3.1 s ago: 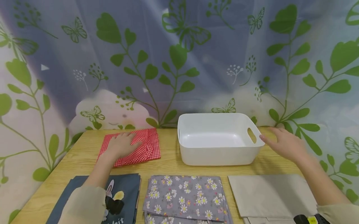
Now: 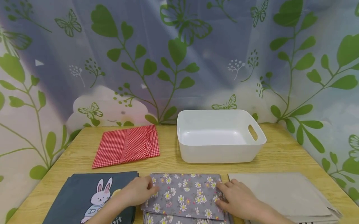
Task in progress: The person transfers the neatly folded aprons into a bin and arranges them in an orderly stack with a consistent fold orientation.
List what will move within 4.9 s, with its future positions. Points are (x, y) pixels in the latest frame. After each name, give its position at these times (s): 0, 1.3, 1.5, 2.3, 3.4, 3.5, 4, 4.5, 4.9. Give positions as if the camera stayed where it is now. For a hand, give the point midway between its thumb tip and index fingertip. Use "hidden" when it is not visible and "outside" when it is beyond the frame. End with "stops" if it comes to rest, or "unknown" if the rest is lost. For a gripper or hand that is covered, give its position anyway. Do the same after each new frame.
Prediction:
gray daisy-print folded apron: (186, 199) (186, 199) (186, 198) (188, 198) (191, 195) (191, 194) (189, 192) (189, 190) (189, 187)
left hand: (158, 187) (159, 177) (157, 175) (156, 177) (157, 176) (157, 175) (154, 172) (155, 168) (154, 165)
right hand: (215, 191) (213, 183) (216, 179) (219, 178) (221, 174) (222, 173) (222, 170) (223, 169) (225, 170)

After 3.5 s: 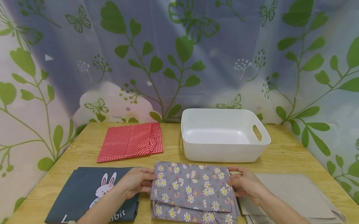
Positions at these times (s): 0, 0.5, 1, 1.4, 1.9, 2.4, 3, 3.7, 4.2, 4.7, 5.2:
gray daisy-print folded apron: (194, 192) (192, 189) (192, 187) (192, 184) (195, 178) (205, 163) (212, 147) (219, 133) (220, 128) (222, 127) (223, 124)
left hand: (161, 172) (158, 168) (159, 165) (158, 161) (160, 155) (167, 144) (174, 130) (183, 118) (185, 114) (187, 113) (189, 110)
right hand: (225, 172) (225, 169) (226, 168) (228, 169) (232, 164) (239, 149) (243, 135) (247, 122) (246, 118) (247, 116) (248, 113)

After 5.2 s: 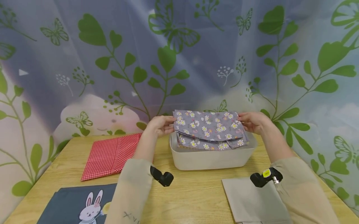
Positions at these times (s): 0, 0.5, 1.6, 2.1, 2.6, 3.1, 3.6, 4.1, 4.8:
gray daisy-print folded apron: (209, 130) (210, 131) (207, 145) stops
left hand: (176, 118) (178, 120) (178, 121) (176, 125) (179, 132) (188, 143) (200, 155) (208, 171) (224, 187)
right hand: (234, 117) (233, 119) (235, 115) (233, 119) (235, 128) (238, 135) (244, 144) (255, 149) (272, 164)

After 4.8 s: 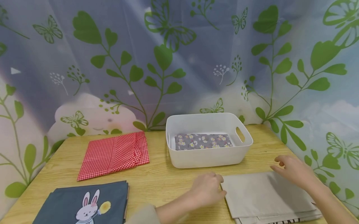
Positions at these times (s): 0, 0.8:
right hand: (267, 161) (279, 170)

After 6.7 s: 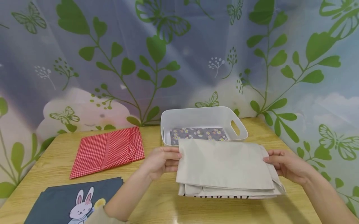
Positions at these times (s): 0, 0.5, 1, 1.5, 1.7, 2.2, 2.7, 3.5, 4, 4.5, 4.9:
beige folded apron with lettering: (227, 169) (224, 159) (217, 146) (212, 136) (209, 131) (208, 125) (206, 124) (204, 125) (203, 126) (198, 137) (198, 137)
left hand: (183, 152) (178, 146) (174, 133) (171, 123) (170, 119) (171, 113) (170, 111) (171, 114) (170, 115) (169, 116) (166, 123)

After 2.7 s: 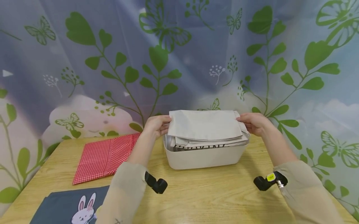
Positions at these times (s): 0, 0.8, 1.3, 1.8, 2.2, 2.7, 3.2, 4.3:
beige folded apron with lettering: (207, 129) (205, 131) (205, 131) (199, 142) stops
left hand: (172, 117) (173, 119) (172, 121) (171, 122) (168, 128) (166, 139) (167, 156) (132, 169)
right hand: (234, 117) (230, 119) (230, 118) (226, 117) (218, 126) (208, 140) (202, 154) (168, 177)

